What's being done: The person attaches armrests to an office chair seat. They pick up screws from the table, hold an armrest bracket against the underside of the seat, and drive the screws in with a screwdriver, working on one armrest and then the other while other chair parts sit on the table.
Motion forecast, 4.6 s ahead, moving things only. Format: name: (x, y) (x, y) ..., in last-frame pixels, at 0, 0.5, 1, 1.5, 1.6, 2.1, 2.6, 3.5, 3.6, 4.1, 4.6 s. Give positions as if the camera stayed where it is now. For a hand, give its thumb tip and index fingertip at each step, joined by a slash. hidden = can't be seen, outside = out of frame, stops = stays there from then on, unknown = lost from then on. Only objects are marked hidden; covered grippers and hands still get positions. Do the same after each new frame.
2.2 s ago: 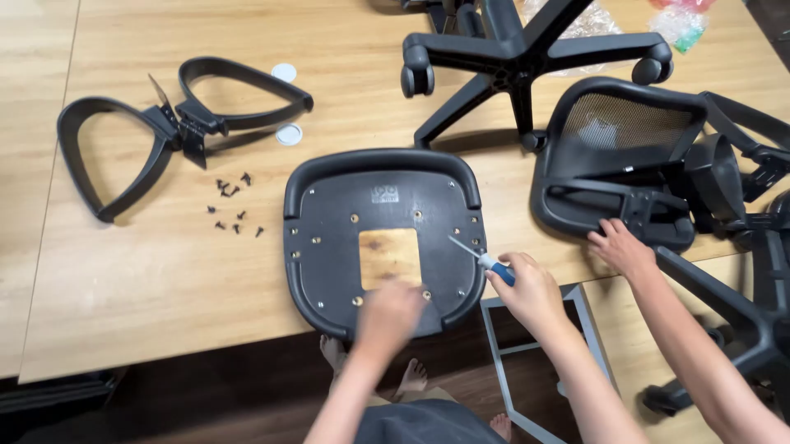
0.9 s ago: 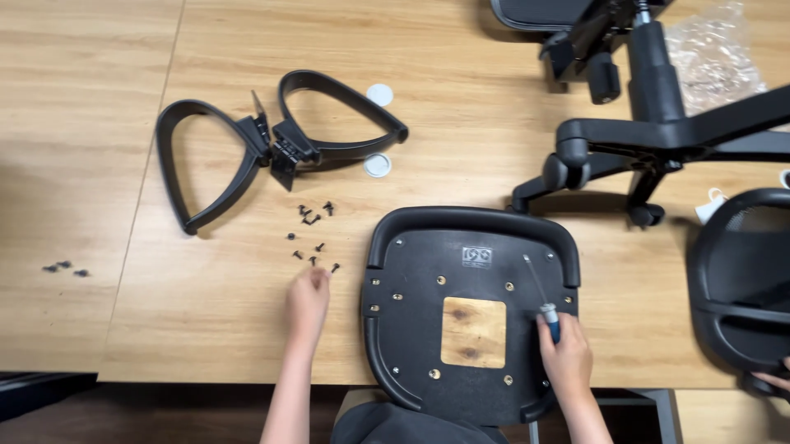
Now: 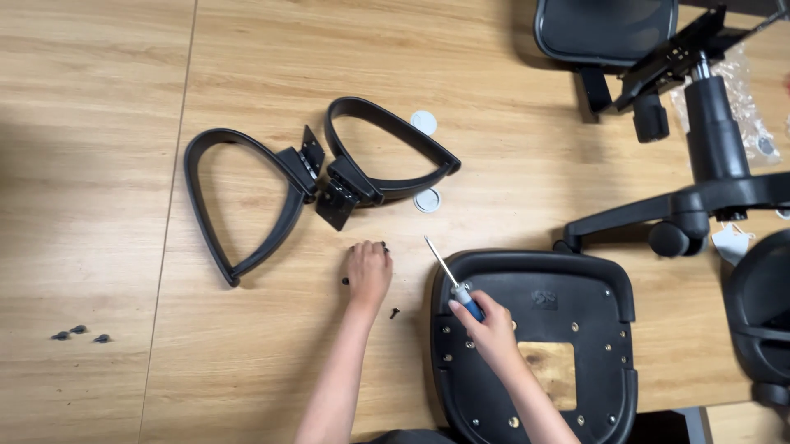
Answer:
blue-handled screwdriver: (460, 292) (415, 247) (436, 250) (452, 259) (456, 263) (467, 280) (475, 263) (450, 251) (454, 251) (483, 260) (592, 279)
black loop armrest with bracket: (247, 201) (247, 201) (237, 196) (218, 201) (224, 213) (248, 276) (247, 292) (267, 297) stops
black loop armrest with bracket: (385, 153) (385, 153) (385, 153) (385, 153) (385, 153) (385, 153) (385, 153) (385, 153) (385, 153) (380, 155) (465, 241)
small black screw: hidden (402, 267) (425, 268) (438, 281) (441, 285) (450, 301) (456, 281) (435, 270) (437, 270) (461, 278) (569, 292)
left hand: (385, 254)/(380, 251) (403, 271)/(399, 265) (317, 180)/(281, 177) (282, 184)/(267, 185) (272, 203)/(262, 196) (309, 269)/(298, 263) (322, 285)/(291, 274) (347, 268)/(355, 214) (346, 217)/(364, 173) (347, 193)/(365, 174) (515, 292)/(486, 275)
right hand: (454, 304)/(458, 306) (407, 263)/(408, 264) (427, 266)/(426, 268) (442, 276)/(439, 273) (446, 282)/(443, 278) (455, 301)/(453, 296) (464, 283)/(459, 276) (439, 267)/(435, 264) (442, 268)/(438, 265) (470, 278)/(465, 272) (572, 307)/(573, 287)

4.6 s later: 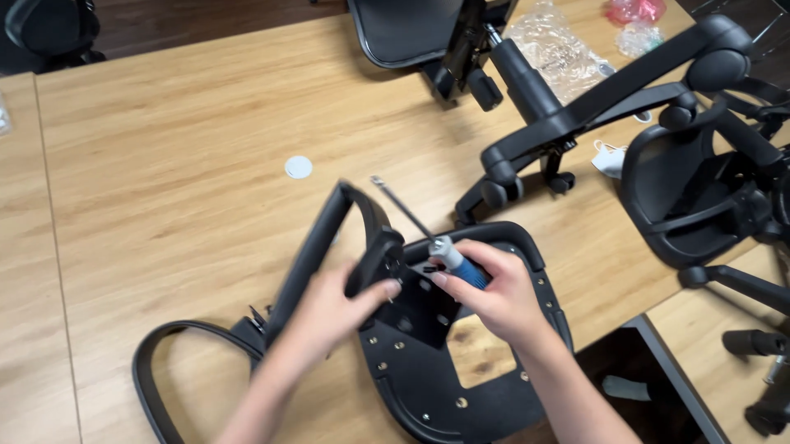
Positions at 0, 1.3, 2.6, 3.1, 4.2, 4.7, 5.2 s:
blue-handled screwdriver: (443, 250) (451, 270) (524, 300) (516, 298) stops
black loop armrest with bracket: (336, 265) (408, 308) (400, 319) stops
small black screw: (431, 269) (453, 303) (455, 308) stops
left hand: (396, 288)/(377, 283) (463, 319)/(443, 320) (440, 302)/(434, 313) stops
right hand: (436, 280)/(434, 264) (461, 310)/(462, 280) (548, 322)/(549, 283) (532, 313)/(538, 268) (536, 310)/(533, 270) (538, 302)/(535, 270) (542, 309)/(528, 287)

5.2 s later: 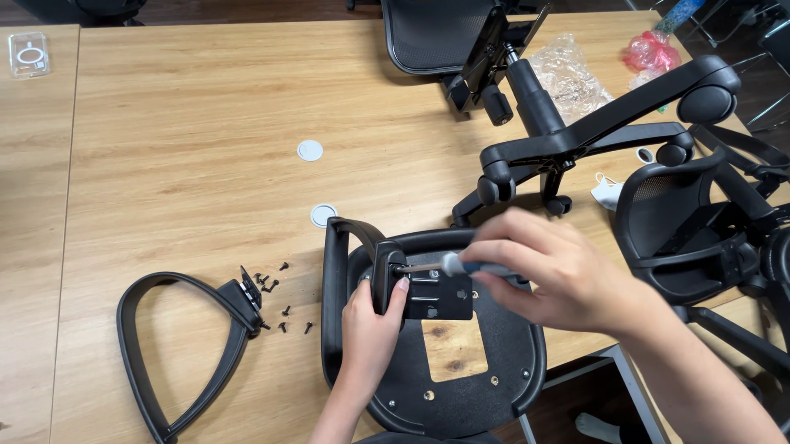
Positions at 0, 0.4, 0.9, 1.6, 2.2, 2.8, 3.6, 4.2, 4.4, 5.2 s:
blue-handled screwdriver: (452, 264) (455, 265) (454, 271) (459, 279) (459, 280) (457, 285) (462, 284) (458, 281) (456, 292) (458, 299)
black loop armrest with bracket: (354, 291) (354, 290) (349, 289) (344, 291) (330, 285) (323, 284) (296, 260) (279, 241) (274, 237) (270, 227)
small black screw: (397, 269) (399, 269) (401, 269) (399, 272) (394, 270) (391, 269) (381, 259) stops
left hand: (404, 280)/(393, 298) (405, 281)/(394, 300) (399, 279)/(390, 291) (399, 281)/(384, 292) (393, 279)/(376, 290) (390, 278)/(372, 286) (382, 270)/(346, 264) (375, 266)/(336, 256) stops
right hand: (479, 282)/(467, 255) (472, 290)/(477, 240) (478, 290)/(487, 261) (480, 288)/(500, 265) (481, 298)/(504, 265) (481, 310)/(500, 282) (487, 291)/(486, 277) (463, 294)/(476, 272) (458, 300)/(458, 311) (464, 309)/(469, 319)

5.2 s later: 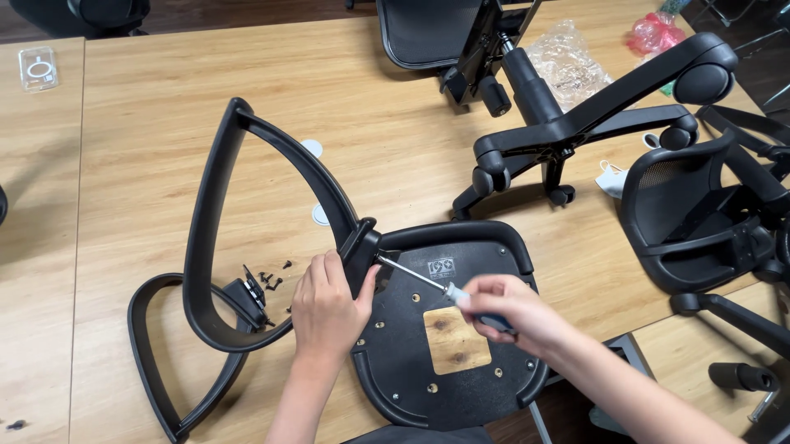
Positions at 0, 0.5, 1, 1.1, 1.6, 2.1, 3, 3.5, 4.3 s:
blue-handled screwdriver: (456, 294) (454, 293) (452, 294) (451, 295) (452, 306) (454, 304) (452, 312) (451, 315) (443, 322)
right hand: (462, 303)/(468, 313) (452, 307)/(463, 295) (468, 307)/(466, 284) (465, 308)/(465, 283) (454, 325)/(464, 312) (461, 323)/(465, 319) (464, 333)/(469, 316) (461, 335)/(453, 320) (451, 333)/(445, 335)

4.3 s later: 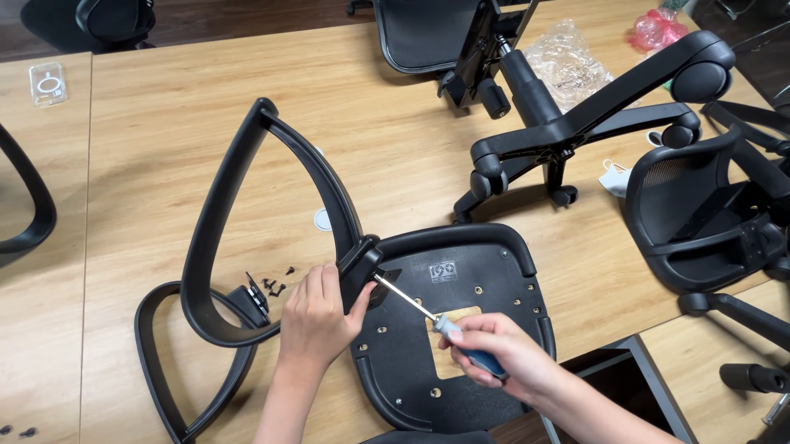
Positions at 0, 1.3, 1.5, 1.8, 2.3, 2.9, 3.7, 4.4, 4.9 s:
blue-handled screwdriver: (444, 326) (443, 316) (442, 318) (441, 319) (441, 326) (478, 301) (377, 225) (380, 234) (391, 230)
black loop armrest with bracket: (270, 231) (262, 227) (259, 226) (258, 224) (259, 222) (273, 311) (282, 370) (286, 371) (288, 348)
left hand: (370, 284)/(333, 268) (370, 279)/(332, 263) (370, 278)/(331, 263) (369, 279)/(330, 263) (372, 284)/(332, 268) (275, 302)/(285, 309) (251, 385)/(277, 369) (275, 394)/(291, 374) (320, 386)/(317, 373)
right hand: (452, 336)/(446, 338) (448, 327)/(435, 324) (448, 326)/(435, 328) (448, 328)/(438, 334) (447, 335)/(437, 340) (461, 318)/(472, 325) (387, 260)/(389, 237) (402, 257)/(384, 238) (410, 255)/(395, 235)

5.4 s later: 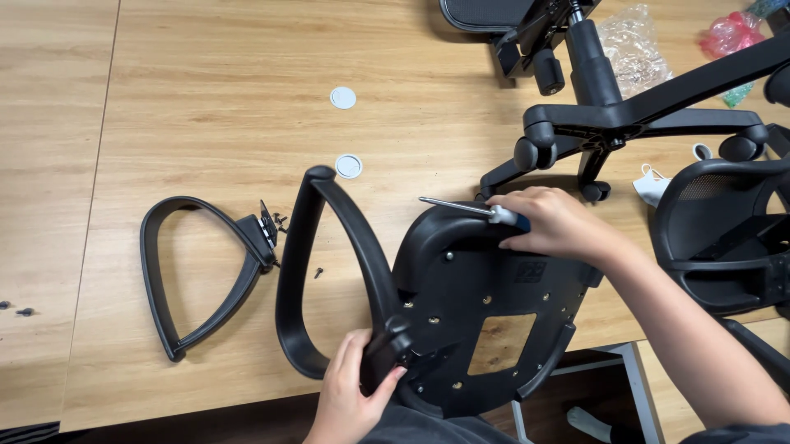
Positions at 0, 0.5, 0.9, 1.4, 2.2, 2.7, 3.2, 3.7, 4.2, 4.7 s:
black chair seat: (494, 313) (496, 313) (475, 302) (473, 303) stops
blue-handled screwdriver: (499, 215) (504, 210) (437, 194) (422, 196) (451, 209) (521, 272) (412, 207) (327, 207) (337, 208) (337, 208)
black loop armrest with bracket: (339, 281) (336, 276) (299, 283) (282, 280) (337, 237) (378, 249) (321, 287) (267, 299) (278, 264) (317, 234)
left hand: (400, 368)/(376, 334) (405, 372)/(381, 332) (353, 376)/(332, 336) (347, 369)/(331, 324) (354, 335)/(363, 293) (397, 337)/(392, 298) (268, 329)/(293, 303) (240, 375)/(261, 343) (257, 317)/(268, 287) (320, 321)/(308, 267)
right hand: (508, 247)/(490, 199) (511, 245)/(494, 197) (453, 224)/(441, 198) (440, 223)/(432, 205) (452, 227)/(446, 240) (496, 283)/(505, 290) (407, 212)/(415, 214) (327, 214)/(337, 208) (363, 214)/(370, 213) (469, 227)/(461, 202)

